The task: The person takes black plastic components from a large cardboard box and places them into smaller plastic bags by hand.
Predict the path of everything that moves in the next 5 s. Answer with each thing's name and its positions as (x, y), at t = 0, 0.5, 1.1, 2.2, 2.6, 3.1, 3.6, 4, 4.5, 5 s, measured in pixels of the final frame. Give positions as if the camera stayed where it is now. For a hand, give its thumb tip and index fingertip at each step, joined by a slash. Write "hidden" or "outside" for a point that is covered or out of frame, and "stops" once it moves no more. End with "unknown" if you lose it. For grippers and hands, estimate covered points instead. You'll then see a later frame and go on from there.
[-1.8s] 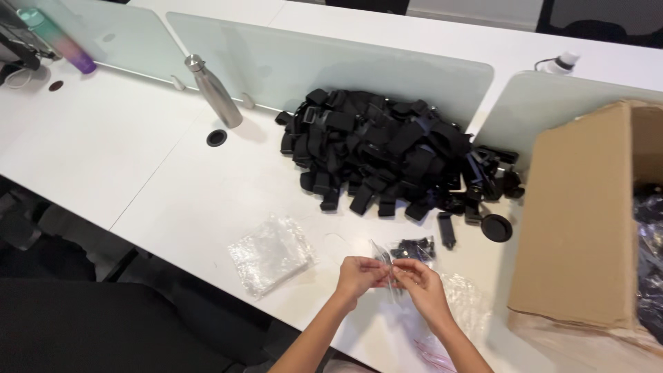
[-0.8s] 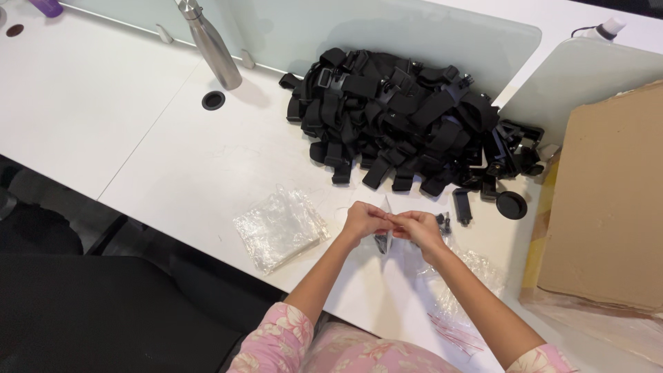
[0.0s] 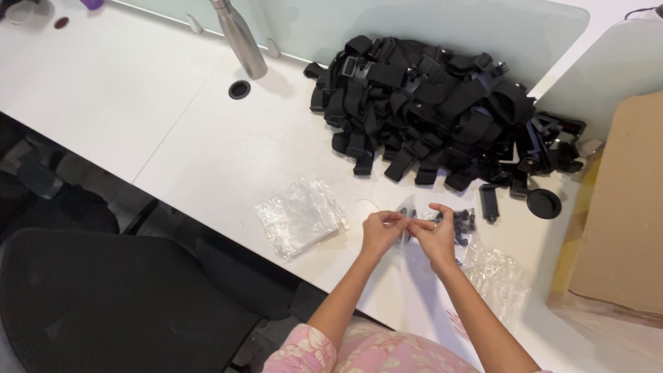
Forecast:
clear plastic bag: (405, 223) (403, 226) (403, 230) (397, 219) (402, 223) (399, 226) (376, 219) (374, 209) (395, 224) (395, 224)
black elastic head strap: (404, 226) (405, 226) (405, 230) (397, 224) (401, 231) (399, 227) (386, 214) (427, 180) (418, 181) (429, 195)
left hand: (407, 220)/(402, 218) (402, 219)/(401, 221) (402, 216)/(402, 220) (390, 213)/(390, 216) (395, 219)/(394, 217) (381, 225)/(382, 233) (366, 222)/(370, 219) (365, 217)/(363, 222) (398, 183)/(399, 169) (441, 212)/(430, 194)
right hand: (410, 223)/(431, 209) (406, 226)/(432, 209) (409, 223)/(429, 208) (402, 222)/(398, 218) (407, 228)/(402, 220) (406, 229)/(401, 223) (392, 225)/(391, 219) (453, 177)/(460, 160) (427, 198)/(439, 191) (451, 183)/(457, 189)

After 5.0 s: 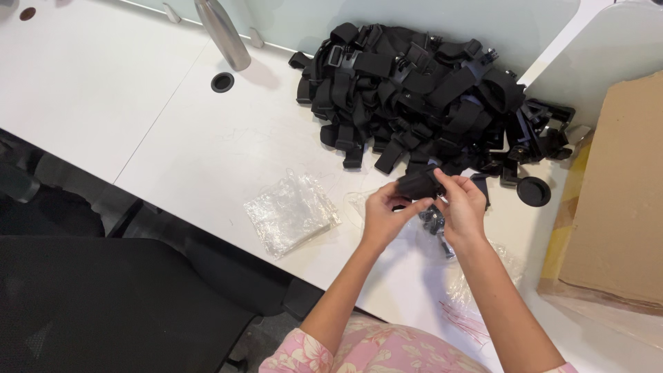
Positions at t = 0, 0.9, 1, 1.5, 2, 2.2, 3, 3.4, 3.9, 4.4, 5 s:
clear plastic bag: (365, 207) (365, 207) (365, 207) (365, 207) (365, 207) (365, 207) (375, 140) (384, 181) (553, 283) (584, 279) hidden
black elastic head strap: (418, 185) (429, 170) (438, 166) (461, 68) (462, 47) stops
left hand: (429, 203)/(418, 185) (427, 168)/(407, 148) (430, 166)/(411, 144) (425, 62)/(398, 34) (396, 74)/(377, 50) (372, 146)/(357, 135) (358, 192)/(365, 196) (360, 192)/(368, 198) (367, 189)/(381, 190) (397, 202)/(397, 195) (420, 229)/(417, 217)
right hand: (440, 173)/(446, 179) (464, 166)/(447, 171) (465, 162)/(457, 159) (491, 50)/(502, 45) (497, 58)/(532, 44) (460, 133)/(473, 122) (416, 199)/(414, 183) (427, 207)/(425, 190) (470, 209)/(470, 191) (503, 197)/(508, 175) (480, 191)/(472, 186)

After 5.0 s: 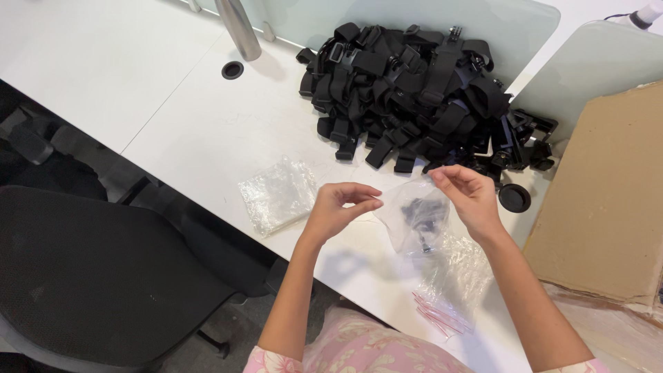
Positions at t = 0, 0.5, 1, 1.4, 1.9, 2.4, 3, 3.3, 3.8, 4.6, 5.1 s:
clear plastic bag: (412, 212) (401, 210) (390, 210) (381, 207) (394, 216) (381, 218) (370, 222) (370, 223) (353, 206) (325, 202) (304, 200)
left hand: (378, 205)/(378, 196) (376, 200)/(371, 179) (364, 193)/(363, 193) (349, 189)/(339, 174) (389, 196)/(390, 186) (374, 185)/(371, 187) (331, 176)/(337, 184) (325, 186)/(338, 196) (302, 191)/(315, 201) (271, 194)/(289, 199) (254, 191)/(269, 206)
right hand: (438, 177)/(433, 173) (440, 178)/(437, 179) (429, 182)/(425, 172) (415, 184)/(414, 170) (392, 199)/(397, 174) (397, 203)/(390, 200) (392, 211)/(395, 214) (390, 193)/(375, 196) (372, 186)/(368, 182) (335, 179)/(339, 182) (314, 176)/(319, 179)

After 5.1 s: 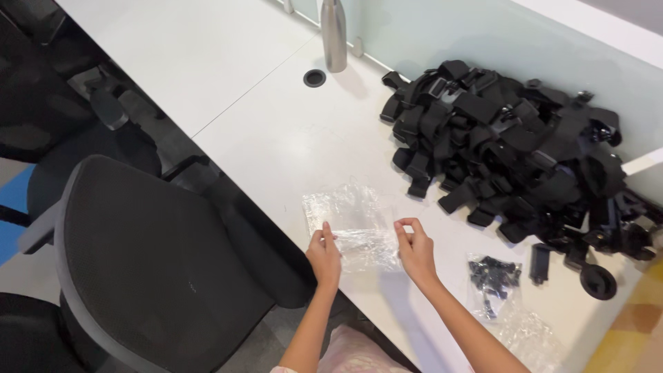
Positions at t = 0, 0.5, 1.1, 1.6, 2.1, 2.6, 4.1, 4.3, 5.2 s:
clear plastic bag: (365, 236) (349, 217) (349, 218) (351, 217) (360, 235) stops
left hand: (326, 224)/(335, 240) (315, 205)/(308, 204) (341, 212)/(332, 195) (347, 213)/(335, 193) (349, 199)/(336, 175) (368, 139)/(380, 128) outside outside outside
right hand: (396, 225)/(397, 228) (368, 189)/(372, 192) (350, 217)/(350, 195) (352, 222)/(354, 193) (374, 228)/(372, 194) (544, 210)/(537, 176) outside outside outside

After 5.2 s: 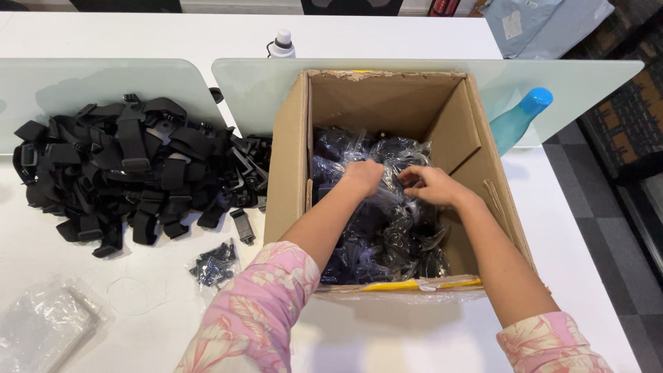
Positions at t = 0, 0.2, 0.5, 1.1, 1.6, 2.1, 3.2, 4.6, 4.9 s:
clear plastic bag: (383, 199) (382, 203) (384, 203) (383, 197) (391, 166) outside outside outside outside
black elastic head strap: (379, 209) (379, 211) (381, 207) (380, 203) (399, 172) (157, 271) (162, 306) (164, 304) (172, 300)
left hand: (370, 183)/(374, 180) (377, 191)/(382, 188) (377, 185)/(383, 183) (387, 165)/(390, 162) (336, 145)/(340, 131) (126, 234)/(139, 222) (165, 298)/(164, 296) (152, 301)/(151, 297) (149, 304)/(151, 299)
right hand: (406, 193)/(400, 178) (407, 199)/(401, 180) (408, 200)/(403, 188) (409, 193)/(409, 188) (417, 153)/(416, 149) (189, 250)/(187, 248) (163, 307)/(168, 299) (168, 298)/(161, 295) (193, 303)/(181, 285)

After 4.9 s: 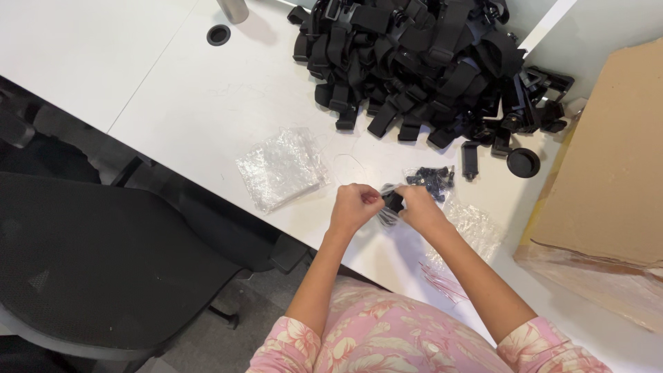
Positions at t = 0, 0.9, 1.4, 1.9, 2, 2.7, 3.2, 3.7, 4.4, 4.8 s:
clear plastic bag: (390, 205) (387, 204) (411, 207) (383, 205) (379, 212) stops
black elastic head strap: (392, 204) (383, 205) (402, 200) (436, 221) (436, 215) (446, 179) (463, 185) (447, 183) (456, 194) (448, 194)
left hand: (380, 200)/(377, 195) (362, 206)/(368, 194) (373, 201)/(368, 199) (349, 208)/(340, 205) (350, 212)/(337, 208) (431, 189)/(426, 161) (418, 175)/(415, 177) (415, 174)/(430, 164) (441, 188)/(447, 189) (443, 183)/(437, 189)
right hand: (403, 214)/(397, 194) (400, 204)/(391, 191) (418, 198)/(414, 194) (451, 212)/(443, 213) (452, 208)/(444, 210) (455, 190)/(439, 190) (493, 182)/(455, 179) (472, 196)/(477, 179) (483, 183)/(474, 187) (470, 191)/(477, 177)

